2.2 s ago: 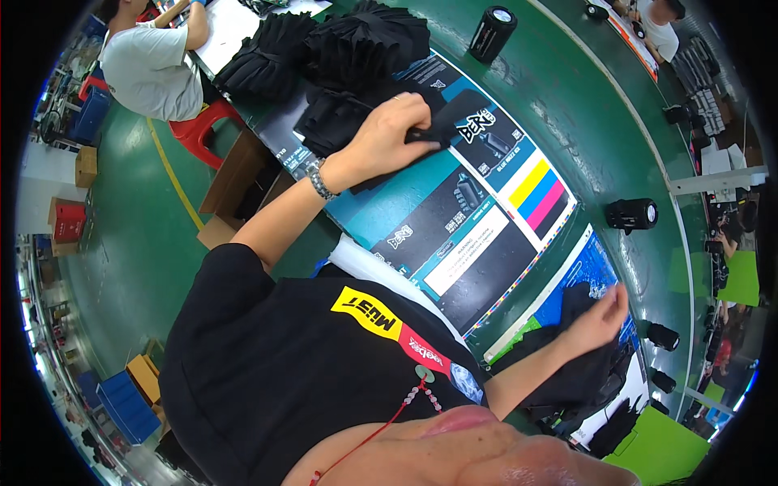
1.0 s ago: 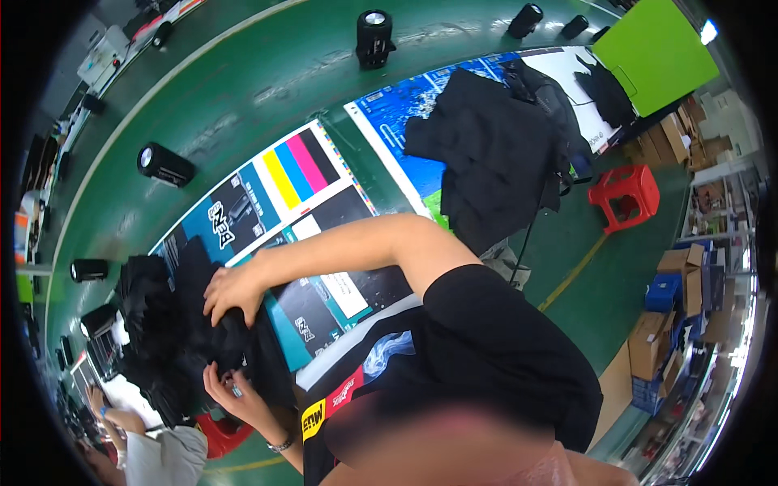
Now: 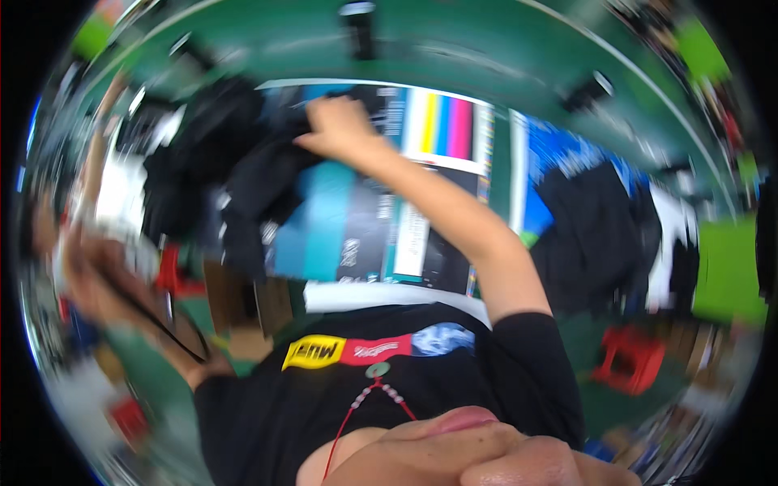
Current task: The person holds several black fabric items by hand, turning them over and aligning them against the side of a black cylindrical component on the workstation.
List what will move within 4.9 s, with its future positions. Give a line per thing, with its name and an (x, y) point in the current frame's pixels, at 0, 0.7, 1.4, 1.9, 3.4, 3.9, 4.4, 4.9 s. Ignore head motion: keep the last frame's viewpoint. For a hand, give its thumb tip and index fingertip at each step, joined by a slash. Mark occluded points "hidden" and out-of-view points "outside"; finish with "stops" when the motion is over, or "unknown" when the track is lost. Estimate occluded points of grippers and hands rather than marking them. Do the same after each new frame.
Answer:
black fabric sleeve: hidden hidden hidden hidden (338, 155) (374, 110) (330, 116) (341, 98)
thin black fabric tie strip: (152, 316) (411, 148) hidden hidden hidden hidden hidden hidden
left hand: (74, 253)/(73, 223) (332, 139)/(345, 121) (302, 187)/(311, 168) (302, 232)/(287, 187) (316, 150)/(317, 137) (368, 76)/(391, 57) (305, 108)/(307, 98) (331, 81)/(341, 78)
right hand: (295, 142)/(312, 120) (424, 167)/(411, 172) (685, 216)/(689, 215) (537, 149)/(536, 137) (346, 127)/(342, 103) (400, 107)/(380, 98) (345, 113)/(340, 111) (358, 90)/(366, 84)

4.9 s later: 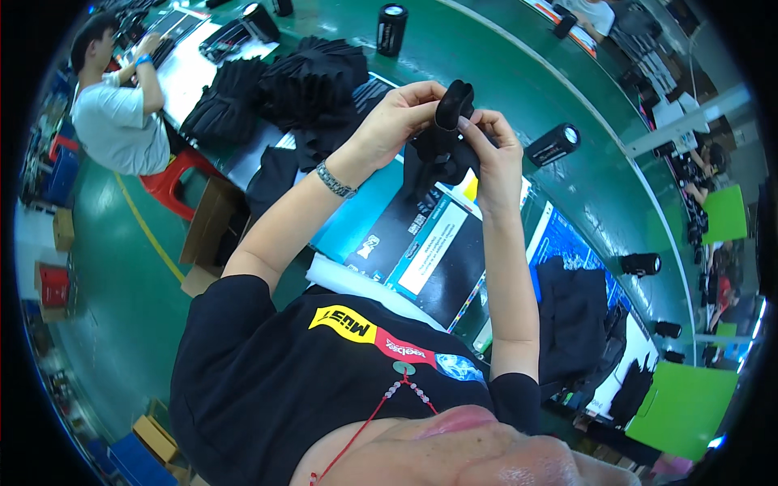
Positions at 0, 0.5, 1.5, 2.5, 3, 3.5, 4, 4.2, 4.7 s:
black cylindrical speaker: (553, 143) (553, 143) (553, 143) (567, 181) (573, 200) (575, 196) (573, 177) (565, 151) (566, 166)
black fabric sleeve: (447, 119) (512, 145) (559, 193) (580, 180) (571, 205) (569, 204) (572, 188) (573, 152) (573, 154)
black fabric sleeve: hidden (469, 199) hidden (588, 209) (583, 228) (576, 215) (567, 201) (563, 194) (554, 194)
left hand: (449, 103)/(456, 105) (509, 110)/(518, 123) (566, 176)/(571, 180) (575, 162)/(567, 167) (590, 174)/(585, 182) (575, 181)/(569, 177) (594, 184)/(589, 155) (578, 138)/(571, 142) (585, 140)/(580, 137)
right hand: (463, 121)/(469, 120) (558, 149)/(558, 150) (579, 209)/(579, 204) (593, 182)/(589, 180) (593, 196)/(588, 198) (588, 207)/(588, 211) (590, 193)/(592, 201) (594, 171)/(577, 173) (565, 162)/(586, 166)

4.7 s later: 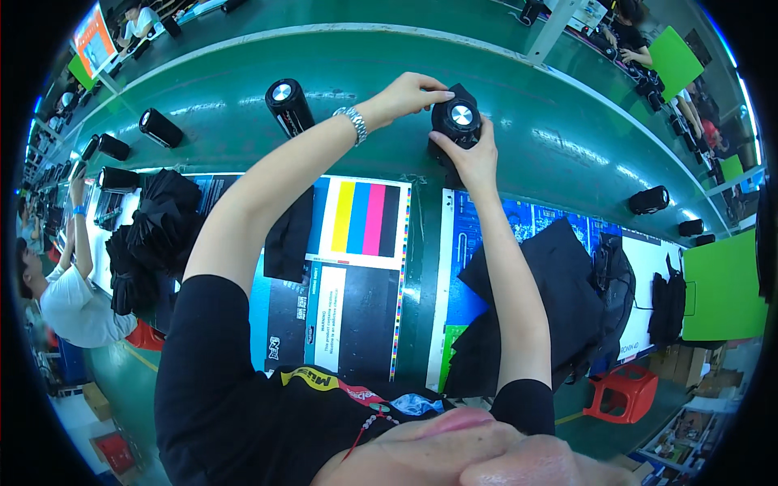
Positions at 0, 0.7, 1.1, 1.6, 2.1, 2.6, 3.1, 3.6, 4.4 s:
black cylindrical speaker: (457, 128) (464, 128) (481, 130) (494, 135) (508, 159) stops
black fabric sleeve: (456, 109) (471, 113) (485, 119) (490, 144) hidden hidden hidden hidden hidden
black fabric sleeve: (450, 174) (483, 164) (532, 142) (543, 134) (558, 124) (401, 149) (372, 185) (397, 180) (429, 110)
left hand: (451, 89)/(447, 88) (482, 104)/(477, 97) (455, 56)/(470, 69) (459, 105)/(488, 119) (451, 96)/(457, 105) (342, 134)/(357, 134) (342, 154)/(353, 141) (366, 158)/(383, 157) (407, 96)/(406, 104)
right hand: (439, 132)/(473, 116) (459, 116)/(477, 119) (527, 102)/(525, 111) (502, 106)/(493, 105) (583, 119)/(562, 104) (451, 119)/(439, 102) (396, 145)/(377, 130) (428, 139)/(419, 134) (449, 106)/(444, 107)

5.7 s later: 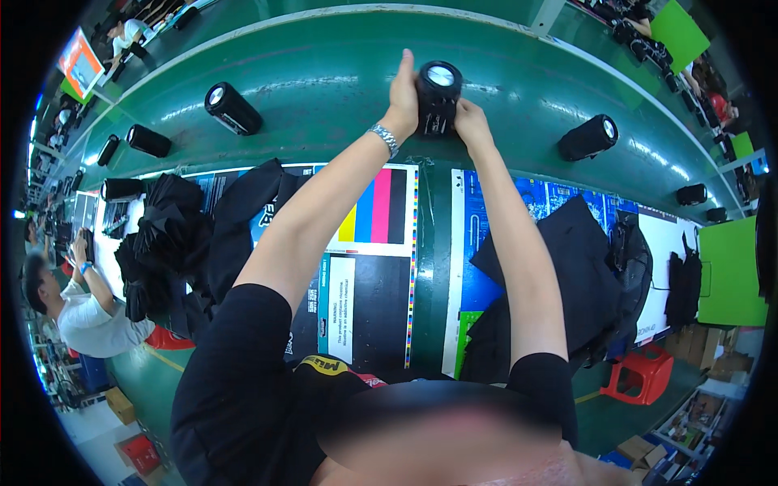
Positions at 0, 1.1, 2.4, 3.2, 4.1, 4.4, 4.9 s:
black cylindrical speaker: (438, 97) (369, 93) (468, 117) (429, 171) stops
black fabric sleeve: (436, 112) (421, 104) (468, 103) hidden hidden hidden hidden
black fabric sleeve: hidden hidden hidden hidden (277, 194) (288, 199) (351, 78)
black fabric sleeve: hidden hidden hidden hidden (342, 239) (346, 255) (384, 128)
left hand: (397, 53)/(434, 68) (370, 54)/(382, 52) (447, 53)/(480, 70) (316, 139)/(306, 120) (252, 182)/(258, 164) (258, 173)/(267, 168) (329, 63)/(328, 61)
right hand: (456, 93)/(445, 96) (403, 80)/(433, 66) (518, 66)/(478, 69) (575, 119)/(558, 120) (306, 170)/(301, 161) (313, 171)/(313, 170) (383, 57)/(388, 59)

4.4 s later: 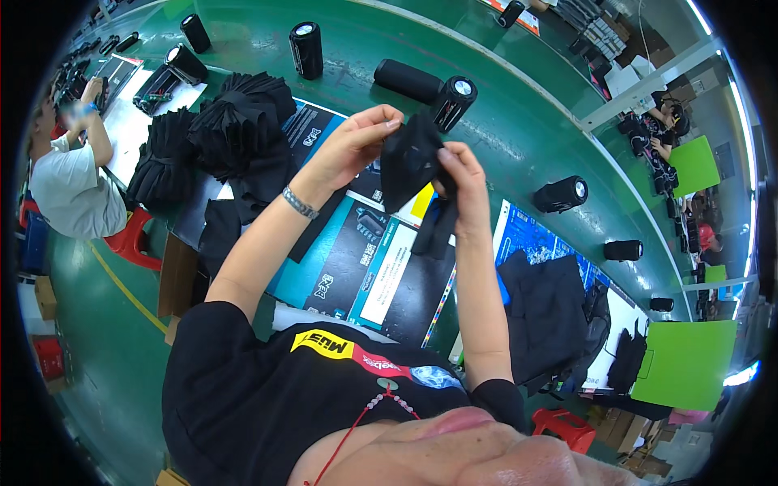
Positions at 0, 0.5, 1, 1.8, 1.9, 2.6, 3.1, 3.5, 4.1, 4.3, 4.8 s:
black cylindrical speaker: (452, 103) (452, 103) (452, 103) (493, 148) (495, 151) (488, 129) (507, 136) (522, 151) (531, 162) (534, 163) (537, 174)
black fabric sleeve: (410, 160) (461, 97) (471, 123) (471, 155) (471, 157) (466, 118) (486, 132) (496, 143) (510, 140) (524, 139) (532, 155)
black fabric sleeve: (434, 226) (466, 147) (479, 172) (478, 197) (477, 198) (465, 191) (479, 189) (483, 204) (492, 209) (496, 207) (510, 206)
left hand: (402, 127)/(408, 128) (451, 76)/(450, 74) (454, 114)/(453, 122) (465, 129)/(455, 134) (464, 131)/(454, 134) (433, 88)/(449, 93) (506, 107)/(506, 108) (514, 123)/(512, 115) (517, 129)/(501, 125) (527, 129)/(524, 120) (539, 153)/(535, 149)
right hand: (442, 151)/(440, 150) (493, 97)/(494, 100) (492, 125)/(490, 127) (494, 159)/(489, 158) (492, 161)/(487, 159) (503, 133)/(489, 136) (484, 132)/(510, 117) (495, 140)/(504, 146) (504, 147)/(506, 153) (507, 147)/(506, 155) (519, 151)/(517, 159)

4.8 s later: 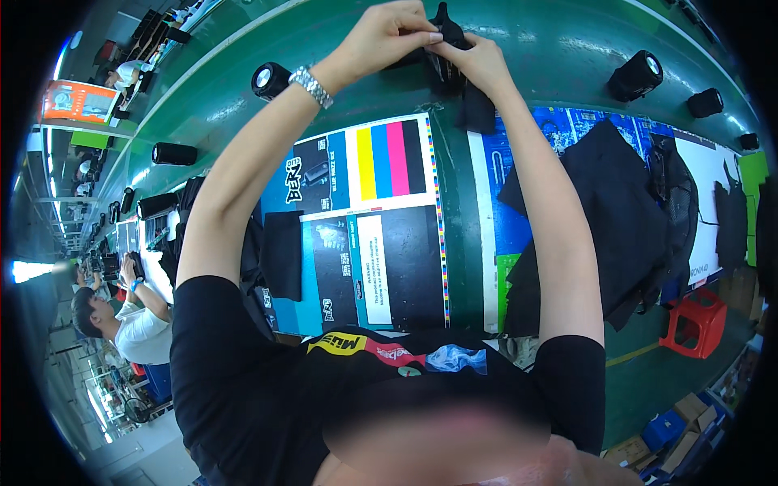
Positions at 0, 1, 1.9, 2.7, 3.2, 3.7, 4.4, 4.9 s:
black cylindrical speaker: (446, 63) (474, 61) (527, 48) stops
black cylindrical speaker: (275, 85) (275, 85) (275, 85) (275, 85) (275, 85) (275, 85) (275, 85) (361, 58)
black fabric sleeve: (446, 39) (486, 75) hidden hidden hidden hidden hidden hidden
black fabric sleeve: (478, 109) hidden (381, 195) (331, 175) (350, 202) (372, 50) (411, 49) (420, 67)
left hand: (437, 34)/(433, 34) (434, 25)/(475, 39) (367, 163)/(373, 153) (301, 156)/(319, 151) (326, 172)/(344, 176) (348, 36)/(348, 32) (397, 11)/(409, 23) (410, 41)/(416, 41)
right hand: (428, 48)/(451, 52) (493, 26)/(483, 34) (375, 132)/(371, 129) (359, 119)/(344, 119) (373, 167)/(370, 166) (397, 17)/(402, 17) (437, 36)/(439, 41) (449, 51)/(451, 56)

